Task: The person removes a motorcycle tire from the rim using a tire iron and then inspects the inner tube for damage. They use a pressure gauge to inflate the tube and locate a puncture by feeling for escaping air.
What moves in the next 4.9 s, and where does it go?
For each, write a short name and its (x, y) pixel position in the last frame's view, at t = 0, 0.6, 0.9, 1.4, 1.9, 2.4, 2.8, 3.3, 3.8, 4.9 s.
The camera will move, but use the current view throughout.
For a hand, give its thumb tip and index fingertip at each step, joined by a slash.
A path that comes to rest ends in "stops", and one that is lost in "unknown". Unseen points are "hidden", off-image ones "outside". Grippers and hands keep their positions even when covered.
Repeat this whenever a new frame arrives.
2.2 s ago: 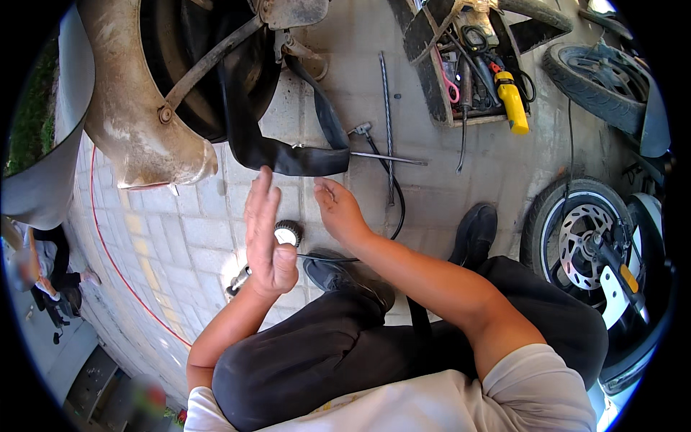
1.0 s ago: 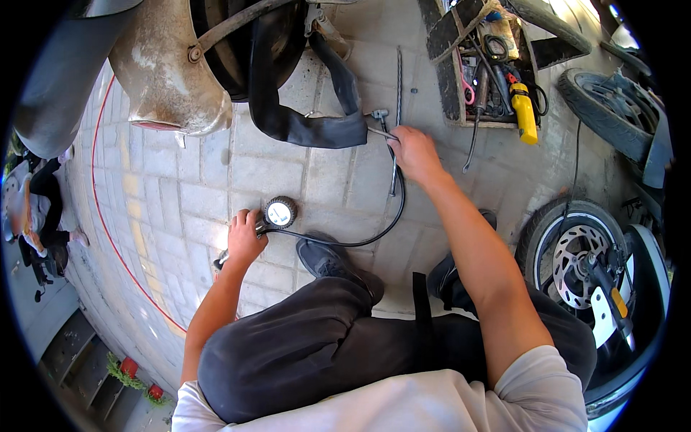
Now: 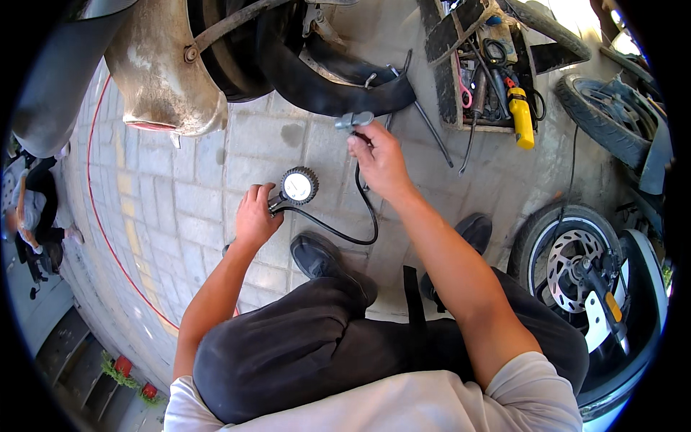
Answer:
black rubber inner tube: (324, 97) (324, 97) (324, 97) (315, 95) (276, 159) (276, 154) (276, 149) (279, 150) (269, 148) (270, 139)
tire inflator gauge with black hose: (298, 186) (326, 176) (318, 174) (323, 172) (329, 177) (322, 181) (322, 179) (319, 188) (323, 173) (298, 191)
shiny steel tire iron: (425, 119) (425, 119) (425, 119) (425, 119) (425, 119) (425, 119) (425, 119) (425, 119) (350, 159) (416, 104)
left hand: (278, 215)/(271, 186) (301, 204)/(297, 179) (299, 203)/(293, 176) (337, 101)/(337, 100) (302, 172)/(299, 151) (298, 166)/(295, 152) (299, 160)/(301, 156) (301, 157)/(309, 158) (281, 154)/(281, 152) (302, 199)/(290, 176)
right hand: (352, 140)/(350, 135) (398, 78)/(408, 86) (411, 61)/(393, 86) (377, 58)/(368, 79) (353, 125)/(325, 142) (342, 158)/(320, 159) (330, 157)/(313, 160) (320, 146)/(316, 171) (361, 146)/(368, 145) (278, 174)/(296, 133)

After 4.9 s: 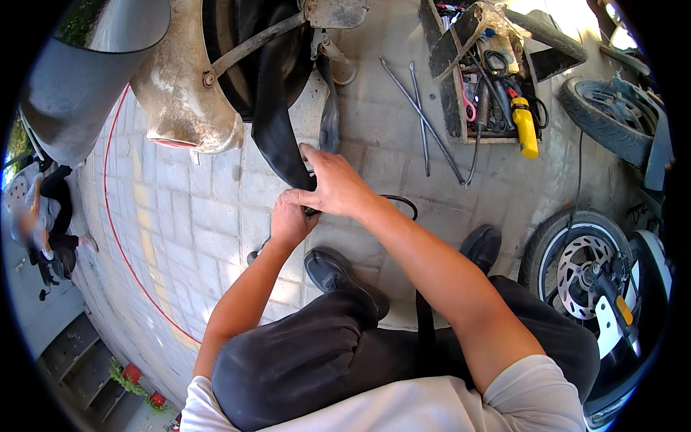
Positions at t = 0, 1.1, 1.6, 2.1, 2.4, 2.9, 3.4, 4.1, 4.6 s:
black rubber inner tube: (285, 157) (284, 152) (275, 155) (273, 159) (271, 160) (269, 165) (270, 174) (266, 172) (273, 174)
tire inflator gauge with black hose: (313, 207) (315, 219) (314, 225) (396, 212) (396, 211) (396, 214) (341, 205) (341, 205) (354, 202)
left hand: (316, 215)/(305, 192) (316, 229)/(305, 204) (318, 228)/(316, 205) (319, 224)/(315, 203) (318, 225)/(315, 204) (319, 224)/(315, 207) (322, 230)/(315, 208) (320, 227)/(307, 203) (306, 192)/(319, 188)
right hand: (293, 190)/(310, 151) (286, 194)/(300, 169) (281, 212)/(296, 175) (278, 219)/(296, 176) (278, 224)/(294, 177) (275, 228)/(294, 182) (320, 207)/(320, 171) (386, 169)/(389, 157) (340, 118)/(333, 130)

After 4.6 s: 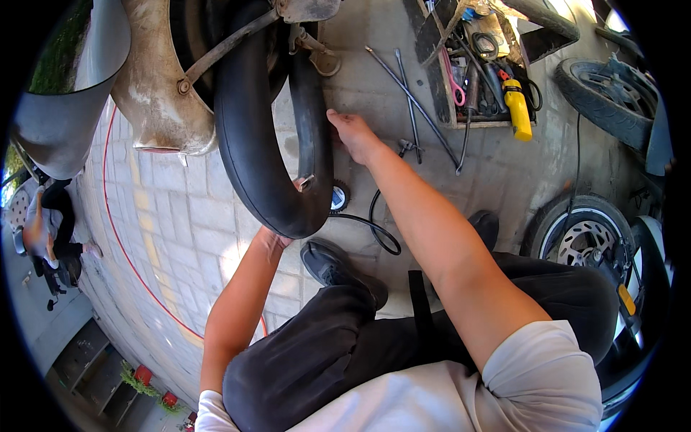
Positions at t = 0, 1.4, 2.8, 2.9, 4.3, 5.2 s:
black rubber inner tube: (257, 173) (195, 201) (214, 187) (215, 186) (222, 193) (220, 180)
left hand: (291, 187)/(305, 182) (343, 235)/(312, 182) (363, 260)/(353, 227) (377, 288)/(373, 259) (242, 213)/(250, 197) (252, 207)/(258, 190)
right hand: (321, 110)/(316, 122) (301, 117)/(298, 124) (259, 40)/(231, 56) (255, 39)/(227, 57) (307, 122)/(315, 124) (300, 125)/(321, 149)

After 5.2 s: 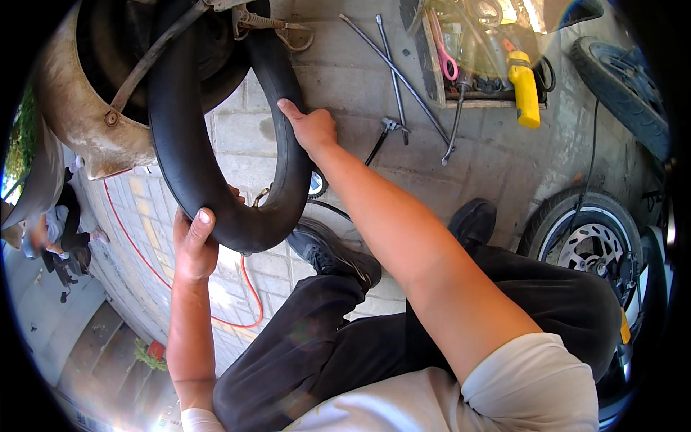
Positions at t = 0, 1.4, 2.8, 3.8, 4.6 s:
black rubber inner tube: (192, 173) (277, 156) (260, 134) (255, 134) (259, 127)
left hand: (205, 212)/(224, 184) (297, 191)/(243, 148) (266, 155)/(259, 144) (217, 157)/(282, 157) (213, 149)/(293, 147)
right hand: (279, 104)/(306, 126) (304, 144)/(296, 149) (275, 172)/(284, 165) (303, 71)/(271, 86) (304, 31)/(295, 40)

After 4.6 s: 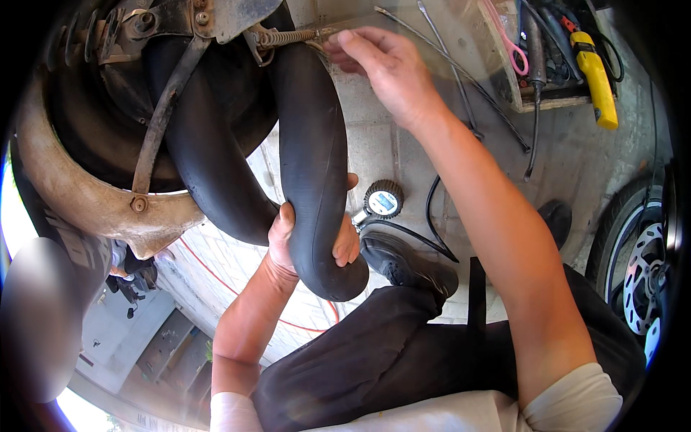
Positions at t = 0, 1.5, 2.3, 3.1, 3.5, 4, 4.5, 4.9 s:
black rubber inner tube: (315, 167) (339, 181) (350, 181) (347, 172) (348, 174) (359, 144) (357, 144) (349, 135)
left hand: (268, 207)/(359, 180) (316, 195)/(362, 174) (366, 193)/(362, 182) (358, 192)/(359, 182) (360, 194)/(359, 180) (377, 202)/(381, 170) (373, 207)/(378, 175) (369, 205)/(381, 175)
right hand: (341, 40)/(332, 51) (249, 106)/(254, 97) (247, 106)/(258, 100) (353, 95)/(308, 114) (365, 86)/(318, 120) outside (465, 237)/(428, 248) (384, 192)/(379, 181)

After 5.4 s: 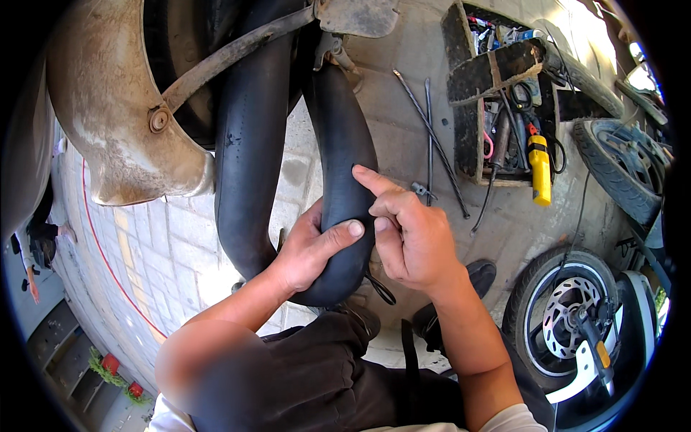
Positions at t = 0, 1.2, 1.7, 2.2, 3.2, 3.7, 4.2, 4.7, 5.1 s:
black rubber inner tube: (345, 173) (336, 179) (335, 180) (328, 181) (332, 192) (316, 190) (316, 199) (312, 223) (313, 244)
left hand: (359, 223)/(358, 204) (320, 224)/(348, 218) (322, 222)/(346, 218) (310, 223)/(340, 219) (332, 228)/(330, 210) (276, 251)/(344, 226) (282, 239)/(347, 219) (271, 239)/(335, 247) (292, 238)/(334, 247)
right hand: (385, 223)/(382, 209) (391, 202)/(393, 188) (383, 202)/(382, 179) (379, 221)/(375, 203) (309, 115)/(302, 109) (282, 90)/(273, 85) (295, 84)/(291, 78) (279, 104)/(286, 106) (263, 137)/(273, 138)

